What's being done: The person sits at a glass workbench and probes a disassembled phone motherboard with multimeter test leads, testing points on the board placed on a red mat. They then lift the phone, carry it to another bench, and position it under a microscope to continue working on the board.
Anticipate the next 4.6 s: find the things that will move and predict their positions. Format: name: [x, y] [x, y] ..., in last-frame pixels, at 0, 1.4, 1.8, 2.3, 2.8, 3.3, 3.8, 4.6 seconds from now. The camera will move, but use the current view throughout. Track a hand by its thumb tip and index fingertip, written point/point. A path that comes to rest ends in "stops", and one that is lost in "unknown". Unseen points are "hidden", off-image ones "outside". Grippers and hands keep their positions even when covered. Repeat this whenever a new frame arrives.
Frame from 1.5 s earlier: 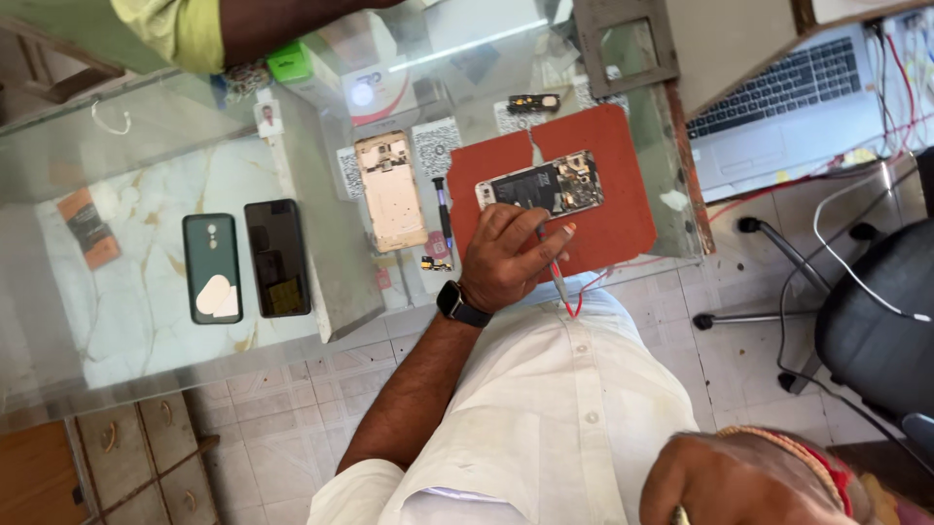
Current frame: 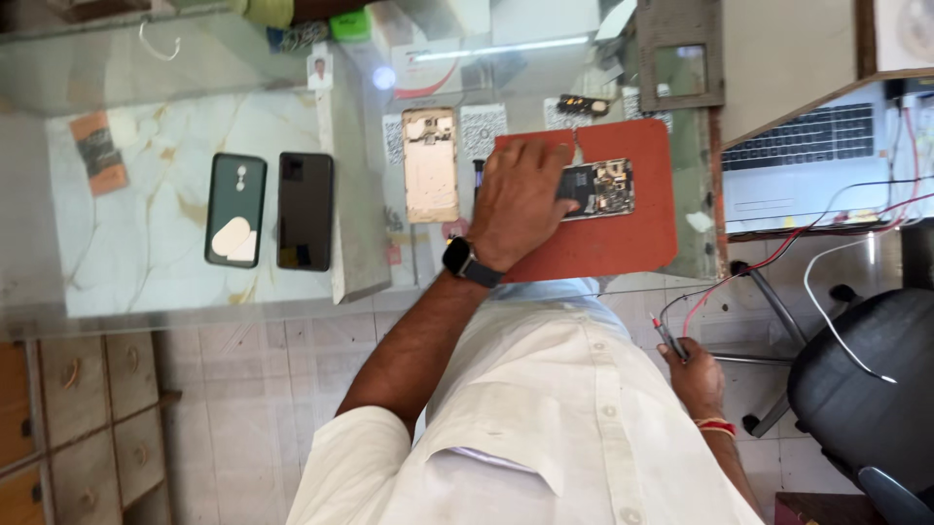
disassembled phone with exposed board: [587, 190] [559, 187] [567, 188] [580, 203] [592, 240] [595, 234] stops
red multimeter probe: [673, 340] [650, 352] hidden hidden hidden hidden hidden hidden
black multimeter probe: [664, 334] [644, 349] hidden hidden hidden hidden hidden hidden
left hand: [575, 208]/[565, 153] [560, 190]/[559, 171] [566, 193]/[571, 168] [577, 217]/[568, 198] [592, 257]/[585, 234] [596, 255]/[588, 230] stops
right hand: [651, 332]/[671, 340] [646, 341]/[647, 343] [659, 349]/[656, 353] [711, 302]/[716, 327] [634, 242]/[642, 223] [618, 240]/[633, 219] [622, 254]/[638, 223] [618, 252]/[636, 223]

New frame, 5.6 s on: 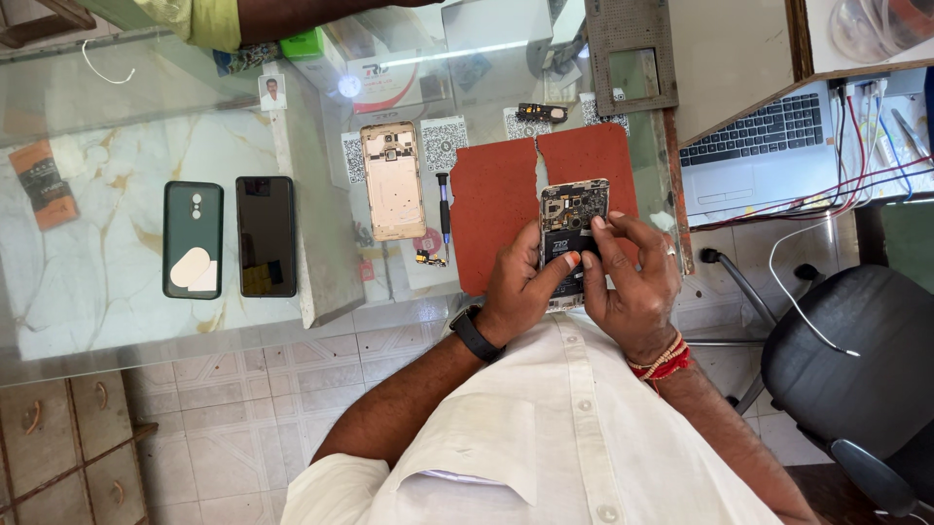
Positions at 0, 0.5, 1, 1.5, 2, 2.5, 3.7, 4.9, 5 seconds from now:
disassembled phone with exposed board: [572, 236] [575, 238] [570, 252] [571, 259] [573, 267] [572, 273] [577, 266] [560, 259] [559, 259]
left hand: [572, 256]/[576, 228] [572, 259]/[575, 230] [566, 264]/[572, 230] [565, 273]/[569, 245] [572, 265]/[576, 245] [578, 264]/[576, 248] [583, 266]/[579, 238] [563, 259]/[561, 228] [561, 256]/[561, 227]
right hand: [589, 251]/[595, 221] [586, 252]/[593, 221] [588, 257]/[598, 232] [589, 262]/[585, 245] [598, 259]/[601, 245] [598, 260]/[616, 244] [600, 246]/[621, 220] [573, 243]/[587, 222] [574, 240]/[587, 220]

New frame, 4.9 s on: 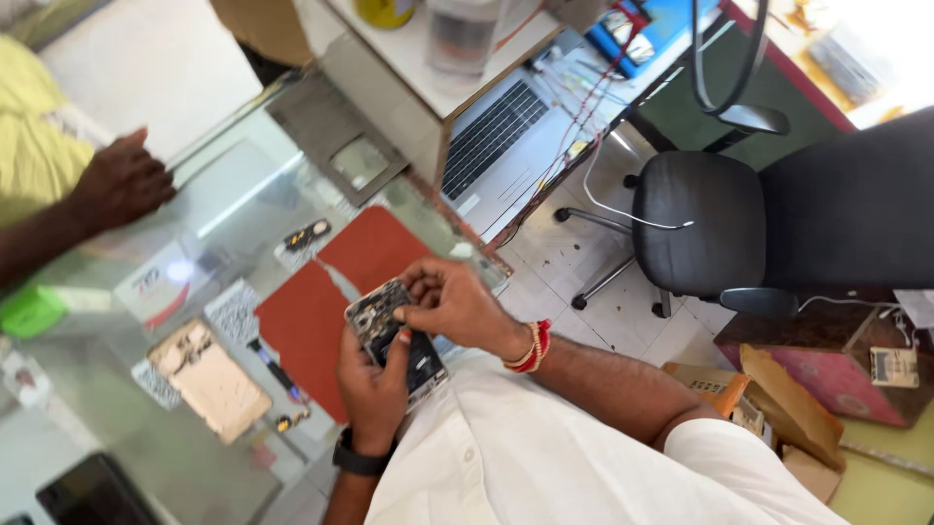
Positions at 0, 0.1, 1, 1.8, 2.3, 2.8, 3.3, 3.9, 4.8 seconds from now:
disassembled phone with exposed board: [394, 338] [393, 339] [396, 317] [410, 255] [401, 264] [371, 313] stops
black smartphone: [95, 496] [95, 496] [95, 496] [95, 496] [94, 480] [229, 427] [512, 294] [594, 163] [538, 118]
left hand: [401, 333]/[383, 309] [399, 331]/[383, 308] [405, 312]/[381, 291] [226, 400]/[199, 405] [170, 472]/[75, 520] [285, 437]/[163, 447] [456, 382]/[389, 321] [425, 512]/[425, 461] [533, 518]/[509, 493]
right hand: [399, 316]/[401, 290] [396, 314]/[399, 290] [404, 289]/[400, 271] [412, 226]/[411, 216] [403, 232]/[409, 223] [385, 388]/[353, 362] [517, 298]/[505, 296] [590, 145]/[600, 163] [521, 98]/[535, 96]

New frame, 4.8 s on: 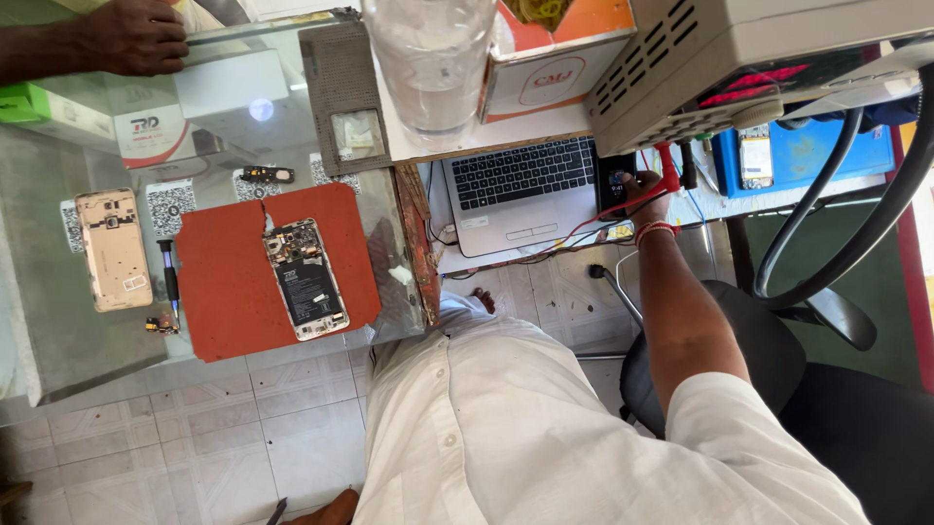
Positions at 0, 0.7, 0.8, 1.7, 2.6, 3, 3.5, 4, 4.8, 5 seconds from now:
small black speaker module: [267, 175] [267, 175] [267, 175] [267, 175] [267, 175] [291, 166] [274, 169] [131, 234] [138, 239] [138, 239]
small yellow-black flex board: [159, 325] [159, 325] [159, 325] [159, 325] [159, 325] [179, 325] [165, 341] [117, 328] [107, 301] [106, 292]
blue and black screwdriver: [171, 279] [171, 279] [171, 279] [171, 279] [171, 279] [171, 279] [171, 279] [171, 279] [171, 279] [177, 257]
left hand: outside/[363, 489] outside/[375, 480] outside/[378, 489] [374, 514]/[340, 491] [143, 352]/[120, 346] [216, 328]/[203, 319] [207, 341]/[191, 328] [165, 329]/[144, 320] [157, 301]/[135, 292] [160, 287]/[135, 281]
right hand: [611, 152]/[629, 158] [595, 165]/[639, 151] [606, 158]/[626, 163] [427, 179]/[435, 152] [377, 257]/[394, 262] [325, 164]/[323, 154] [308, 175]/[307, 157] [176, 242]/[167, 225] [238, 276]/[260, 269] [238, 260]/[260, 252]

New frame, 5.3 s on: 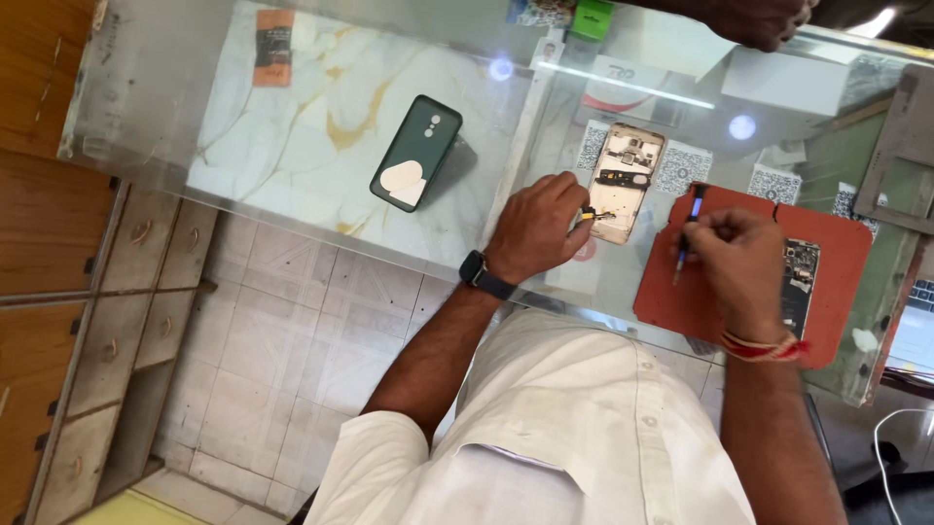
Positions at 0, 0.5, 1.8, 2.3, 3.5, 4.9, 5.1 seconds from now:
disassembled phone with exposed board: [797, 289] [797, 289] [779, 298] [788, 292] [816, 278] [838, 322] [892, 396]
gold phone back cover: [620, 182] [620, 182] [620, 166] [620, 161] [676, 227] [799, 279] [836, 335]
small black speaker module: [623, 178] [623, 178] [615, 173] [614, 168] [664, 227] hidden hidden
small yellow-black flex board: [595, 214] [648, 260] [793, 323] hidden [809, 298] [814, 340] [867, 407]
blue and black screwdriver: [687, 230] [724, 271] hidden hidden hidden hidden hidden
left hand: [590, 224]/[583, 209] [628, 267]/[625, 250] [614, 207]/[586, 132] [624, 207]/[583, 134] [664, 270]/[655, 202] [700, 272]/[717, 272] [731, 321]/[754, 314]
right hand: [697, 229]/[696, 233] [690, 274]/[680, 267] [768, 324]/[797, 325] [750, 307]/[804, 305] [738, 299]/[808, 305] [721, 320]/[786, 343] [762, 375]/[832, 399]

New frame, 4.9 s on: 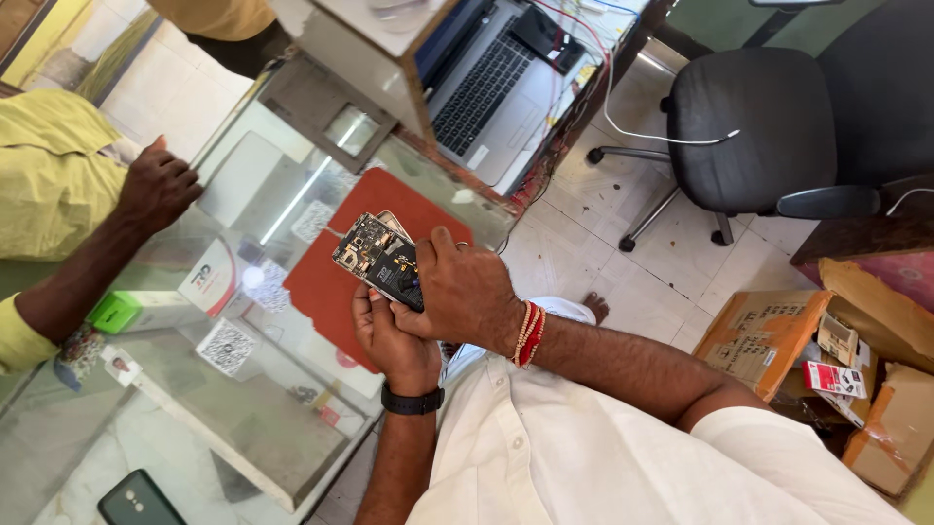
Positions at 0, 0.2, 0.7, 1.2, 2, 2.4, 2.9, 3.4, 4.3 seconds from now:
disassembled phone with exposed board: [382, 260] [443, 245] [640, 194] [745, 117] outside outside outside outside outside
gold phone back cover: [391, 227] [444, 214] [622, 162] hidden hidden hidden hidden hidden hidden
small yellow-black flex board: [407, 268] [462, 251] [650, 204] [752, 130] outside hidden hidden hidden hidden
left hand: [372, 291]/[379, 274] [425, 278]/[425, 257] [598, 224]/[597, 198] [705, 126]/[732, 114] [613, 84]/[619, 93] [583, 135]/[590, 143] [608, 154]/[604, 159] [627, 146]/[609, 154] [618, 168]/[614, 186]
right hand: [395, 309]/[434, 262] [450, 295]/[489, 244] [627, 241]/[667, 201] [721, 162]/[775, 117] [754, 0]/outside outside outside outside outside

